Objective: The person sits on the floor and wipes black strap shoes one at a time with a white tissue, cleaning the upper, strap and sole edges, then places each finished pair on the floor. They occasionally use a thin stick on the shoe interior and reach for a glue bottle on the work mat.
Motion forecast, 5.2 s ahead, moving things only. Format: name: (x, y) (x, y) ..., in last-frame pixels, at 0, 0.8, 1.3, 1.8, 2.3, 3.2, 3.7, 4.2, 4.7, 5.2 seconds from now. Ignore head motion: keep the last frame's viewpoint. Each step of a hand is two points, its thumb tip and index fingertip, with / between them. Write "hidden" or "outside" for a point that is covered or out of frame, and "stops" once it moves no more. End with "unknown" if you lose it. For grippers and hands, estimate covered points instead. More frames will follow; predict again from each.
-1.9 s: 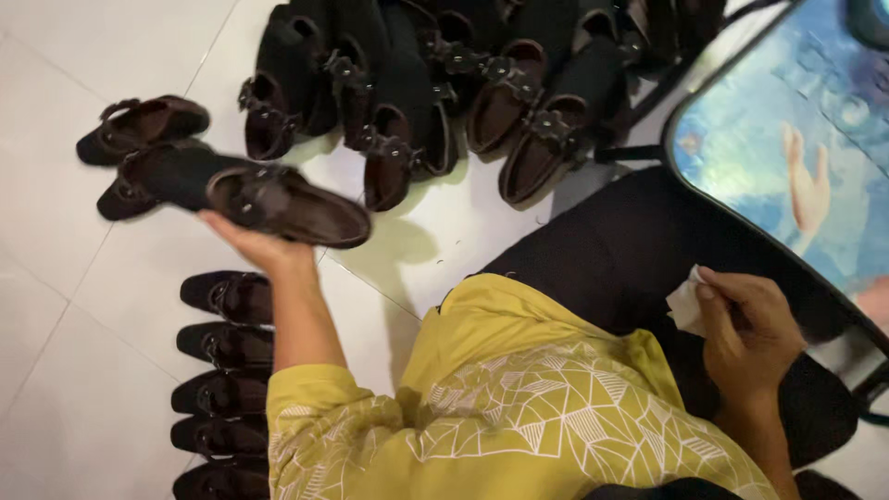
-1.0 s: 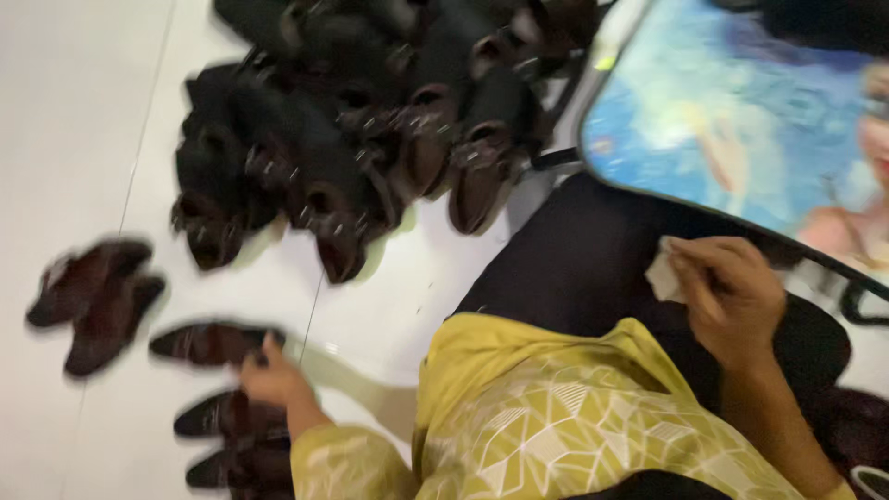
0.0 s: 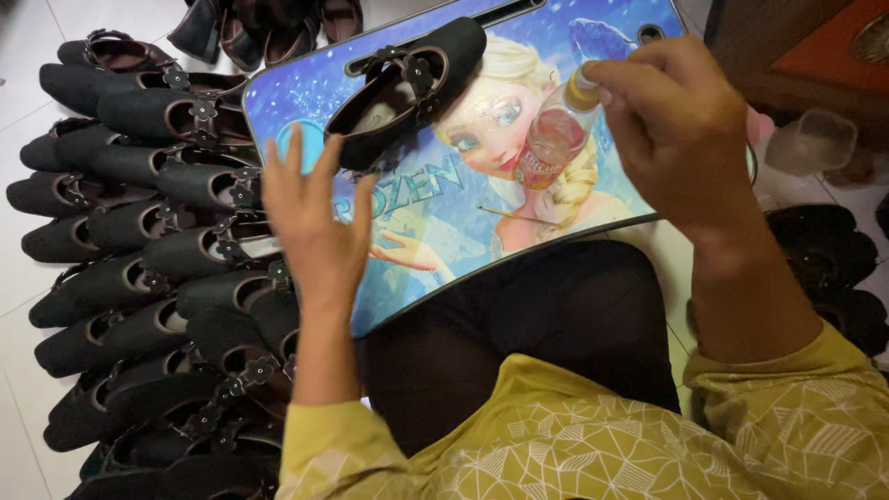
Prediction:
black flower-strap shoe: (406, 94) (391, 156) (410, 263) (422, 263) (399, 260) (396, 265) (398, 263) (433, 260) (456, 254) (461, 254)
white tissue: hidden hidden hidden hidden (500, 287) (422, 265) (426, 236) (505, 260) (503, 269) (502, 278)
plastic bottle with red label: (558, 132) (631, 175) (621, 112) stops
left hand: (366, 186)/(330, 145) (365, 245)/(364, 229) (411, 341)/(397, 323) (434, 345)/(357, 319) (380, 351)/(418, 315) (368, 343)/(425, 308) (376, 339)/(427, 307) (399, 340)/(441, 301) (437, 341)/(443, 304) (471, 345)/(448, 308)
right hand: (624, 94)/(606, 75) (711, 114)/(676, 117) unknown

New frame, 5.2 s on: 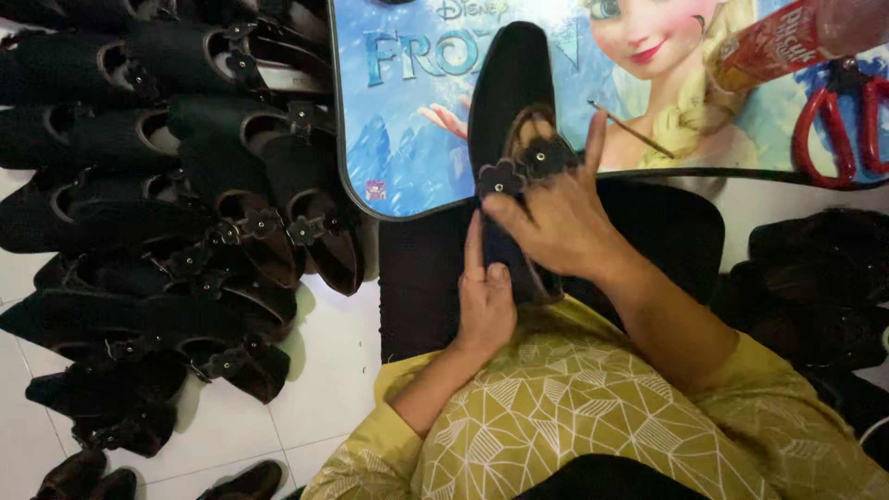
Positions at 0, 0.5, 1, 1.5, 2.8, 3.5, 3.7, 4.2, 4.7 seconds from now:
black flower-strap shoe: (514, 160) (518, 158) (511, 156) (516, 159) (533, 180) (538, 227) (539, 243) (531, 245) (504, 215)
white tissue: (557, 199) (550, 208) (568, 207) (547, 234) (614, 108) (641, 193) (621, 191) (618, 217) (612, 146)
left hand: (494, 261)/(473, 215) (478, 253)/(472, 201) (430, 237)/(457, 196) (431, 242)/(456, 196) (509, 271)/(472, 214) (487, 261)/(479, 224) (486, 263)/(483, 229) (497, 271)/(494, 230) (443, 283)/(473, 239)
right hand: (491, 211)/(490, 176) (527, 300)/(509, 266) (592, 215)/(590, 195) (542, 242)/(541, 221) (624, 61)/(616, 60) (604, 179)/(601, 177) (607, 170)/(599, 164) (613, 186)/(599, 179) (603, 121)/(601, 99)

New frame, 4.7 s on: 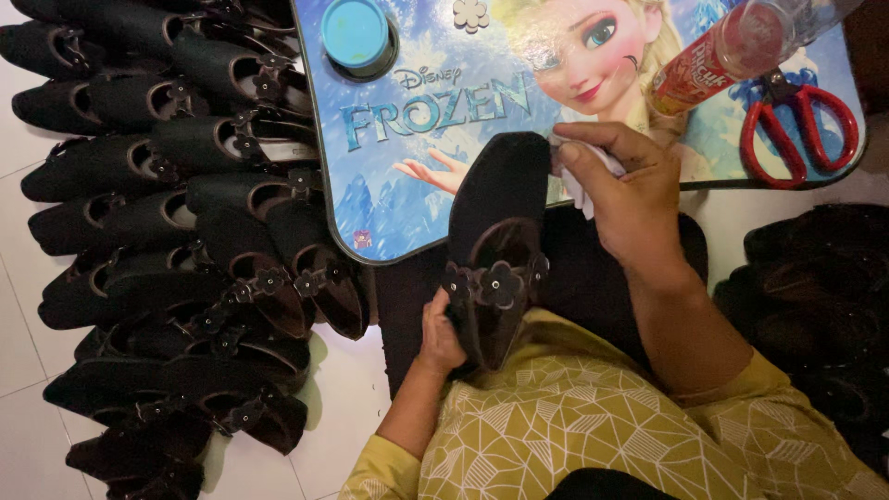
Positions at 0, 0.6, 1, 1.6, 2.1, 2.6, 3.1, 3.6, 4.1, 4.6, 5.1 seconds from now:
black flower-strap shoe: (497, 247) (494, 232) (503, 222) (509, 220) (516, 217) (514, 212) (478, 214) (479, 210) (477, 208) (491, 197) (520, 187)
white tissue: (581, 174) (548, 191) (482, 240) (557, 283) (559, 262) (551, 335) (573, 239) (508, 234) (473, 226) (557, 244) (602, 274)
left hand: (445, 318)/(472, 274) (431, 300)/(468, 264) (440, 298)/(474, 259) (440, 294)/(474, 257) (452, 317)/(477, 258) (450, 312)/(479, 251) (404, 274)/(483, 254) (415, 275)/(489, 262) (415, 275)/(489, 260) (417, 258)/(519, 240) (489, 250)/(519, 223)
right hand: (569, 152)/(563, 133) (533, 189)/(528, 175) (519, 265)/(506, 239) (542, 284)/(556, 273) (554, 262)/(543, 245) (585, 384)/(563, 378) (584, 226)/(583, 207) (499, 274)/(479, 253) (513, 234)/(495, 220) (572, 235)/(565, 224) (569, 304)/(562, 307)

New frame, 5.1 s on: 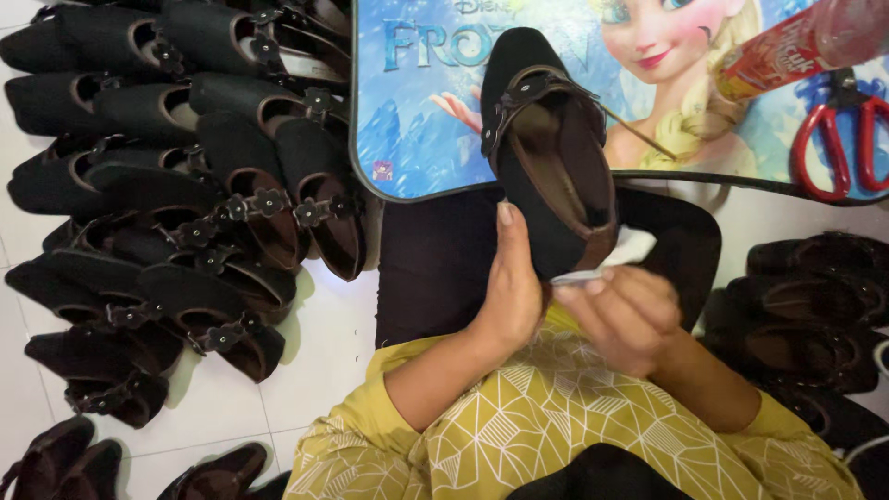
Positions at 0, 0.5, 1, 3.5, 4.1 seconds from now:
black flower-strap shoe: (547, 153) (543, 161) (195, 315) hidden hidden
black flower-strap shoe: (90, 472) (90, 472) (90, 472) hidden outside
black flower-strap shoe: (49, 458) (49, 458) (49, 458) hidden outside
white tissue: (615, 256) (601, 290) (594, 210) (551, 221) (823, 180)
left hand: (504, 212)/(536, 192) (518, 275)/(499, 215) (282, 352)/(256, 328) unknown
right hand: (573, 280)/(568, 282) (617, 254)/(595, 240) (595, 184)/(592, 184) (563, 200)/(555, 185) (872, 167)/outside

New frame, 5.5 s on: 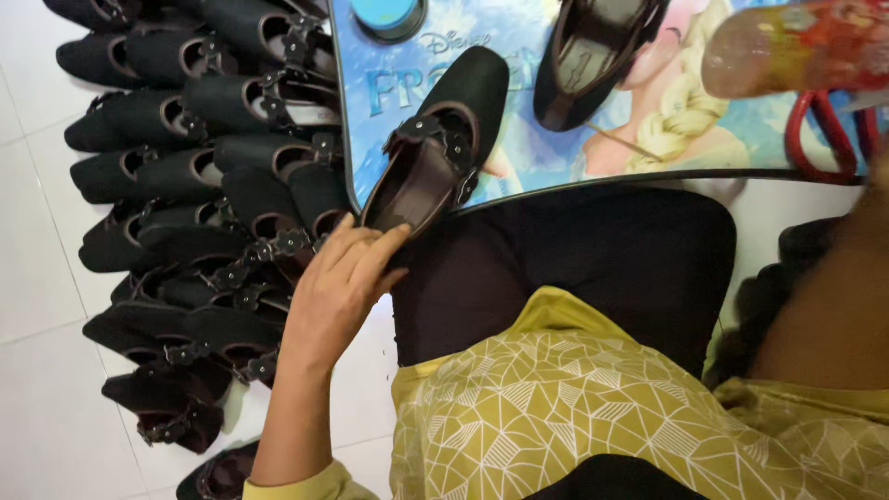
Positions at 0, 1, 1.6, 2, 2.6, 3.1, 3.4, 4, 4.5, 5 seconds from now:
black flower-strap shoe: (433, 150) (410, 155) (460, 203) (446, 194) (434, 191) (417, 176) (408, 192) (465, 253) (481, 259) (489, 274)
white tissue: hidden (687, 186) (481, 199) (488, 204) (502, 207) (513, 241) (538, 243) (554, 225) (595, 237) (589, 220)
plastic bottle with red label: (799, 49) (761, 44) stops
left hand: (403, 274)/(403, 230) (396, 183)/(404, 162) (451, 225)/(452, 193) (449, 224)/(462, 205) (438, 215)/(445, 183) (402, 198)/(415, 187) (424, 235)/(407, 211) (488, 287)/(482, 284) (497, 296)/(488, 291) (494, 295)/(504, 278)
right hand: (799, 78)/(801, 67) (692, 140)/(701, 123) (504, 207)/(494, 190) (513, 220)/(498, 206) (521, 214)/(509, 202) (494, 303)/(472, 294) (551, 228)/(544, 219) (569, 225)/(574, 217) (609, 201)/(595, 198) (574, 203)/(565, 196)

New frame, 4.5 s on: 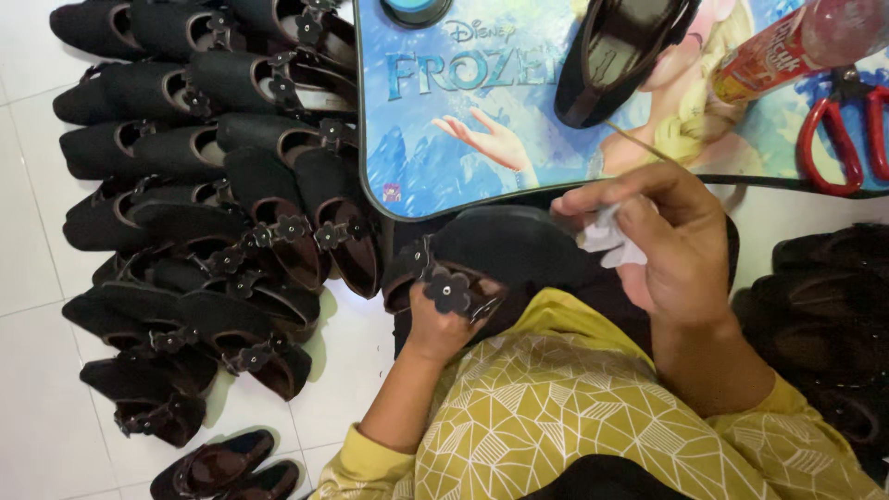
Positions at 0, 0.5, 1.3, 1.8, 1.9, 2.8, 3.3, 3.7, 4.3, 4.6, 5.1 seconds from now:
black flower-strap shoe: (483, 257) (490, 273) (547, 255) (543, 235) (538, 232) (509, 190) (481, 185) (436, 179) (469, 185) (468, 198) (520, 245)
white tissue: (608, 236) (600, 220) (565, 234) (542, 243) (534, 252) (541, 250) (577, 225) (563, 204) (532, 284) (563, 232) (598, 245)
left hand: (497, 296)/(489, 290) (494, 295)/(505, 278) (423, 286)/(407, 253) (517, 307)/(498, 223) (514, 305)/(490, 219) (494, 260)/(451, 191) (482, 258)/(438, 189) (443, 237)/(427, 184) (462, 225)/(528, 206) (492, 278)/(472, 217) (490, 303)/(487, 233)
right hand: (625, 200)/(611, 197) (586, 203)/(578, 194) (690, 165)/(679, 157) (564, 234)/(564, 229) (556, 246)/(550, 238) (532, 263)/(531, 257) (565, 228)/(558, 224) (578, 216)/(579, 206) (550, 256)/(553, 262) (563, 249)/(562, 244) (609, 208)/(607, 200)

